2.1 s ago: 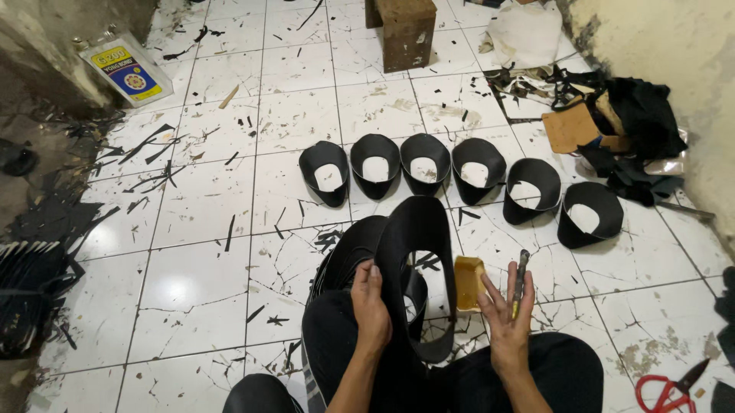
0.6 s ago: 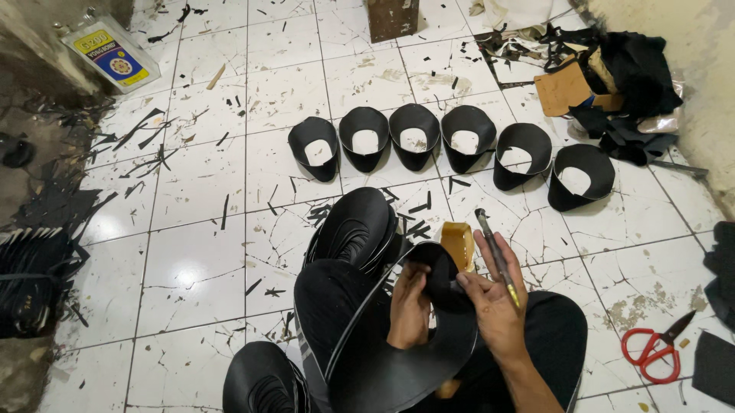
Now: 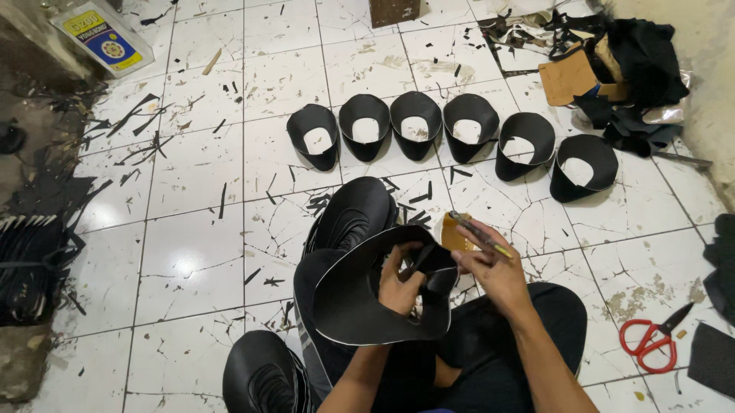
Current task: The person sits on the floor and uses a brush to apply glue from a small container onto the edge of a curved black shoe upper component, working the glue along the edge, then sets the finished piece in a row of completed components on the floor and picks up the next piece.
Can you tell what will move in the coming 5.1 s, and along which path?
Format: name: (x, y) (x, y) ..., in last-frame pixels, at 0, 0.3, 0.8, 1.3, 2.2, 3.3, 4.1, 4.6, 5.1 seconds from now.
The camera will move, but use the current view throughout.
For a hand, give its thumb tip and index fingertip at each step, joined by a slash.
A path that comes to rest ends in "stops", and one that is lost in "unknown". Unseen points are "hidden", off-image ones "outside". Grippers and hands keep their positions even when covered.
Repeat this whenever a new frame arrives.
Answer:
glue brush with yellow-tipped handle: (480, 234) (472, 245) (477, 256) (466, 281) (455, 262) (456, 262) (525, 218) (461, 238) (491, 226)
curved black shoe upper: (379, 287) (362, 285) (357, 280) (369, 269) (406, 287) (388, 286) (422, 273) (436, 325) (390, 279)
left hand: (422, 270)/(419, 242) (404, 276)/(401, 245) (398, 274)/(396, 246) (405, 272)/(408, 243) (413, 260)/(403, 228) (412, 263)/(416, 238) (412, 257)/(389, 232) (427, 264)/(392, 254) (432, 273)/(426, 276)
right hand: (456, 255)/(468, 221) (451, 248)/(458, 241) (466, 263)/(476, 258) (459, 289)/(451, 270) (439, 262)/(439, 249) (434, 287)/(434, 276) (507, 227)/(505, 220) (445, 279)/(459, 218) (475, 230)/(474, 219)

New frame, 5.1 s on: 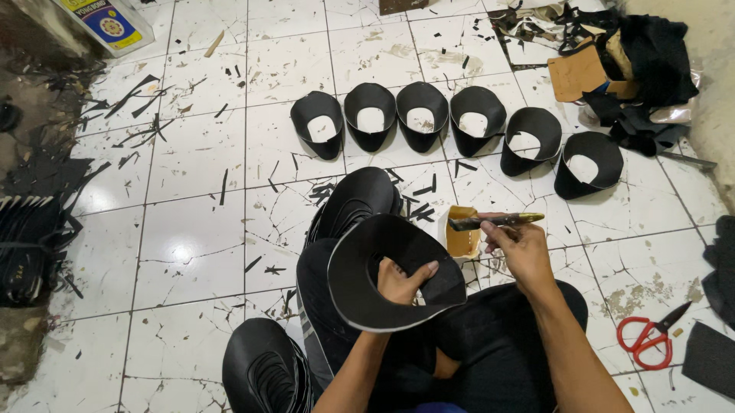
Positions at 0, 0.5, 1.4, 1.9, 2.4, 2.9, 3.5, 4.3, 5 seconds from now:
glue brush with yellow-tipped handle: (496, 220) (466, 232) (498, 251) (492, 247) (490, 255) (482, 265) (503, 257) (484, 237) (494, 258)
curved black shoe upper: (393, 271) (338, 277) (362, 223) (397, 258) (420, 297) (421, 311) (414, 304) (360, 322) (402, 311)
left hand: (435, 266)/(429, 269) (394, 252)/(400, 261) (414, 259)/(426, 265) (415, 260)/(422, 262) (397, 260)/(405, 238) (399, 255)/(408, 243) (372, 238)/(384, 235) (365, 258)/(364, 237) (398, 249)/(409, 241)
right hand: (480, 224)/(478, 213) (452, 235)/(464, 230) (467, 256)/(470, 244) (468, 253)/(468, 242) (464, 268)/(460, 266) (458, 270)/(458, 255) (481, 275)/(474, 271) (472, 248)/(482, 245) (461, 258)/(462, 246)

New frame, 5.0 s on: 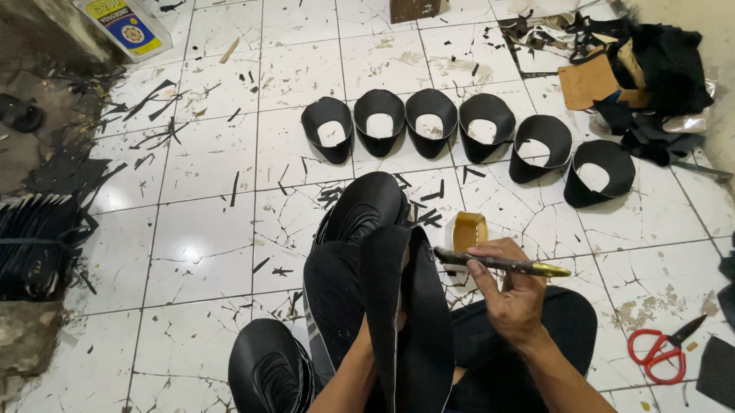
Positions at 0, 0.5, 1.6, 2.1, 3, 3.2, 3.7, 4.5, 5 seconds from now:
glue brush with yellow-tipped handle: (501, 264) (480, 226) (487, 228) (483, 249) (482, 229) (475, 237) (491, 247) (493, 235) (486, 252)
curved black shoe upper: (408, 315) (411, 314) (405, 293) (380, 275) (392, 307) (400, 310) (367, 289) (369, 297) (383, 302)
left hand: (405, 253)/(415, 246) (401, 255)/(413, 247) (421, 265)/(420, 275) (391, 250)/(398, 250) (402, 285)/(412, 290) (398, 269)/(417, 286) (403, 269)/(399, 273) (406, 273)/(408, 293) (399, 263)/(401, 288)
right hand: (467, 263)/(468, 251) (465, 244)/(456, 245) (467, 240)/(461, 232) (465, 263)/(460, 254) (467, 229)/(475, 221) (461, 243)/(464, 235) (484, 254)/(494, 253) (477, 252)/(469, 245) (468, 272)/(459, 267)

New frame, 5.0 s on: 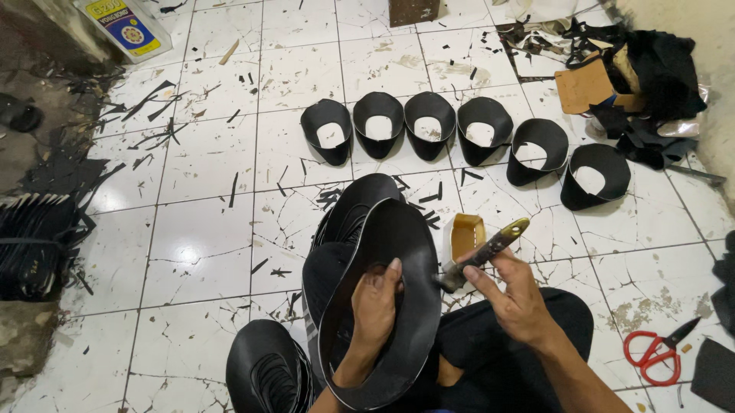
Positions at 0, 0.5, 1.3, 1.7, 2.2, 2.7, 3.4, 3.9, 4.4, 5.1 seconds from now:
glue brush with yellow-tipped handle: (483, 254) (503, 253) (486, 286) (475, 300) (469, 287) (469, 278) (679, 278) (691, 246) (614, 260) (561, 248)
curved black shoe upper: (381, 303) (385, 292) (383, 289) (387, 281) (383, 278) (366, 259) (616, 231) (661, 221) (653, 225) (653, 225)
curved black shoe upper: hidden hidden hidden hidden hidden (377, 196) (365, 212) (358, 217) (358, 216) (378, 218)
left hand: (398, 264)/(400, 289) (411, 280)/(412, 268) (394, 252)/(394, 274) (392, 247)/(392, 268) (393, 246)/(393, 261) (379, 229)/(378, 226) (383, 226)/(380, 210) (387, 244)/(380, 227) (387, 241)/(369, 218) (406, 244)/(393, 222)
right hand: (466, 273)/(457, 268) (478, 262)/(473, 250) (463, 294)/(459, 282) (460, 312)/(456, 303) (453, 299)/(449, 288) (437, 317)/(471, 257) (610, 255)/(712, 267) (642, 218)/outside (566, 248)/(656, 247) (537, 245)/(593, 213)

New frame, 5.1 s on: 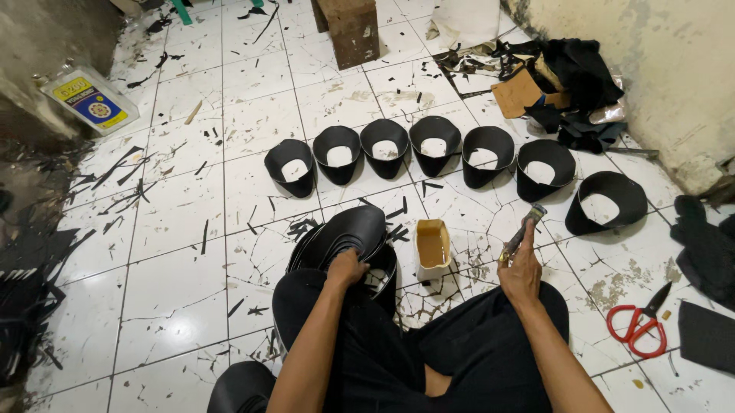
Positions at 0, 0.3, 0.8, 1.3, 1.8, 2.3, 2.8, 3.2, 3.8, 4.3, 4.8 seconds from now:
glue brush with yellow-tipped handle: (520, 235) (526, 238) (546, 252) (502, 202) (472, 260) (464, 269) (447, 269) (458, 237) (461, 235) (450, 244) (450, 237)
curved black shoe upper: (348, 239) (345, 243) (345, 243) (345, 243) (345, 243) (350, 243) (351, 247) (385, 246) (415, 265) (374, 326) (369, 306)
left hand: (379, 259)/(365, 241) (317, 252)/(308, 233) (353, 359)/(364, 351) (331, 373)/(342, 366) (239, 286)/(248, 274) (381, 249)/(367, 241) (376, 248)/(369, 249) (348, 236)/(358, 247) (412, 293)/(414, 283) (394, 268)/(398, 258) (412, 281)/(403, 251)
right hand: (499, 237)/(539, 196) (503, 244)/(547, 200) (521, 254)/(574, 211) (480, 208)/(524, 161) (451, 269)/(483, 234) (450, 274)/(476, 239) (435, 273)/(456, 238) (434, 251)/(466, 221) (450, 261)/(465, 211) (426, 266)/(446, 225) (424, 270)/(455, 216)

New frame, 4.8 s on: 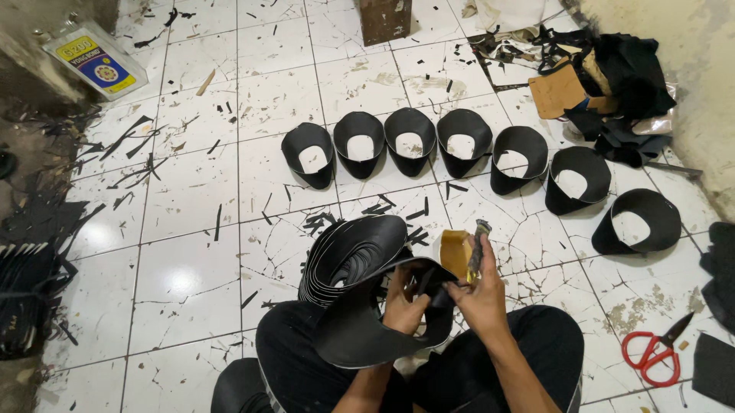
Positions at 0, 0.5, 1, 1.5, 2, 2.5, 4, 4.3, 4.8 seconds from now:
glue brush with yellow-tipped handle: (475, 252) (465, 262) (478, 265) (438, 298) (440, 288) (439, 278) (451, 273) (499, 238) (480, 248)
curved black shoe upper: (385, 312) (361, 300) (362, 297) (364, 287) (387, 302) (401, 292) (396, 281) (409, 279) (405, 280)
left hand: (431, 291)/(423, 259) (403, 293)/(398, 264) (400, 296)/(397, 268) (404, 296)/(407, 266) (406, 286)/(394, 250) (404, 285)/(397, 249) (398, 265)/(403, 242) (397, 265)/(389, 241) (417, 277)/(398, 264)
right hand: (444, 283)/(482, 231) (448, 263)/(450, 254) (467, 271)/(474, 265) (443, 302)/(428, 288) (443, 286)/(425, 273) (430, 285)/(421, 272) (433, 292)/(429, 281) (472, 244)/(472, 231) (461, 256)/(464, 235)

